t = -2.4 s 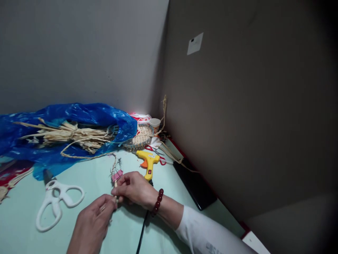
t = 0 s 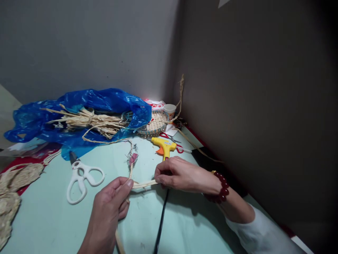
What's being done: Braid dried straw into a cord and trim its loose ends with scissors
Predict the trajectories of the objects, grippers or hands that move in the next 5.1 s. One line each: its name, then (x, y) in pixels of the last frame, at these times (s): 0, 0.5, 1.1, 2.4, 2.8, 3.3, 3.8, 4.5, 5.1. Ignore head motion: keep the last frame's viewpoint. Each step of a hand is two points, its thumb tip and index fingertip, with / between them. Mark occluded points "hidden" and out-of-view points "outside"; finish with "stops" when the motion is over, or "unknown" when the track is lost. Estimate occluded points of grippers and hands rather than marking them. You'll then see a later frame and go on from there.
dried straw strip: (148, 184) (134, 185) (135, 181) (136, 182) (137, 181) (137, 182) (139, 181) hidden hidden
left hand: (135, 178)/(131, 188) (131, 178)/(127, 194) (132, 183)/(133, 185) (134, 183)/(132, 191) (135, 184)/(129, 185) (133, 182)/(132, 184) (135, 179)/(135, 189) (136, 183)/(133, 193) (131, 182)/(130, 190)
right hand: (157, 180)/(159, 187) (138, 185)/(138, 187) (140, 178)/(136, 183) (140, 179)/(140, 186) (140, 179)/(140, 187) (140, 179)/(139, 187) (145, 177)/(142, 176) (131, 185)/(136, 187) (136, 185)/(133, 187)

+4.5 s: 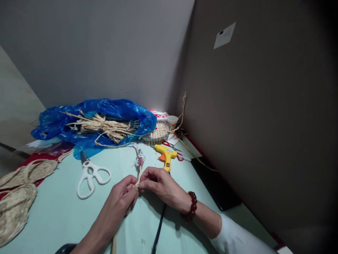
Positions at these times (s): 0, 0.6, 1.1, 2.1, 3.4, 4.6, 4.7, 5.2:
right hand: (137, 184)/(141, 187) (142, 184)/(138, 186) (143, 184)/(141, 186) (140, 178)/(137, 193) (137, 181)/(139, 188) stops

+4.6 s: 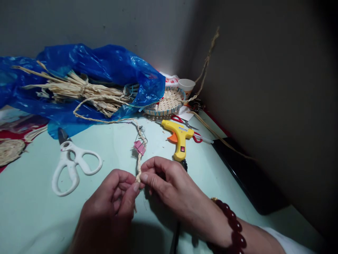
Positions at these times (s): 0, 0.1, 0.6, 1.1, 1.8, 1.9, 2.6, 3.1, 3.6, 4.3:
braided straw cord: (139, 171) (139, 171) (140, 169) (140, 169) (146, 169) (146, 169) (146, 168) (145, 169) (145, 172) (141, 172)
left hand: (141, 182)/(136, 188) (144, 180)/(136, 187) (135, 178)/(131, 194) (134, 190)/(137, 196) unknown
right hand: (144, 174)/(141, 181) (141, 176)/(141, 183) (139, 178)/(143, 186) (139, 177)/(142, 182) (145, 179)/(148, 181) (145, 179)/(148, 181) (153, 180)/(149, 183) (154, 185)/(154, 195) unknown

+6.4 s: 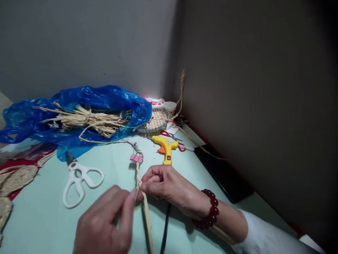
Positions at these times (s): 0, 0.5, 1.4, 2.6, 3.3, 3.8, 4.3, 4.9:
braided straw cord: (138, 178) (140, 180) (139, 182) (137, 184) stops
right hand: (139, 190)/(144, 188) (144, 190)/(143, 183) (149, 192)/(151, 202) (141, 192)/(143, 207) (145, 197)/(158, 207) (141, 198)/(144, 214) (142, 200)/(133, 217) (148, 198)/(146, 198)

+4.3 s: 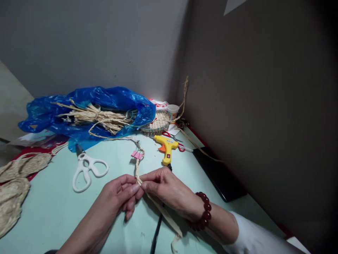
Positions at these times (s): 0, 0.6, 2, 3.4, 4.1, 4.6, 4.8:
left hand: (144, 182)/(140, 187) (142, 184)/(138, 193) (140, 185)/(136, 196) (136, 201)/(144, 199) (144, 180)/(140, 183) (142, 185)/(135, 195) (141, 185)/(136, 195)
right hand: (142, 188)/(133, 200) (147, 188)/(145, 187) (138, 183)/(139, 190) (139, 185)/(135, 190) (140, 184)/(137, 192) (146, 186)/(145, 194) (146, 184)/(145, 193)

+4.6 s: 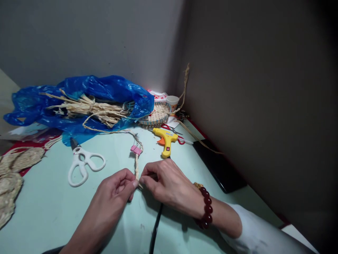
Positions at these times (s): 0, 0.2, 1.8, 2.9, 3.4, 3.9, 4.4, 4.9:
dried straw strip: (191, 133) (191, 133) (157, 138) (138, 179) (160, 201) (159, 209) (174, 191) (138, 176)
right hand: (145, 180)/(144, 188) (145, 178)/(144, 187) (156, 138)/(156, 146) (142, 180)/(148, 189) (147, 184)/(148, 195) (132, 176)/(136, 179) (149, 157)/(149, 159) (141, 180)/(144, 189)

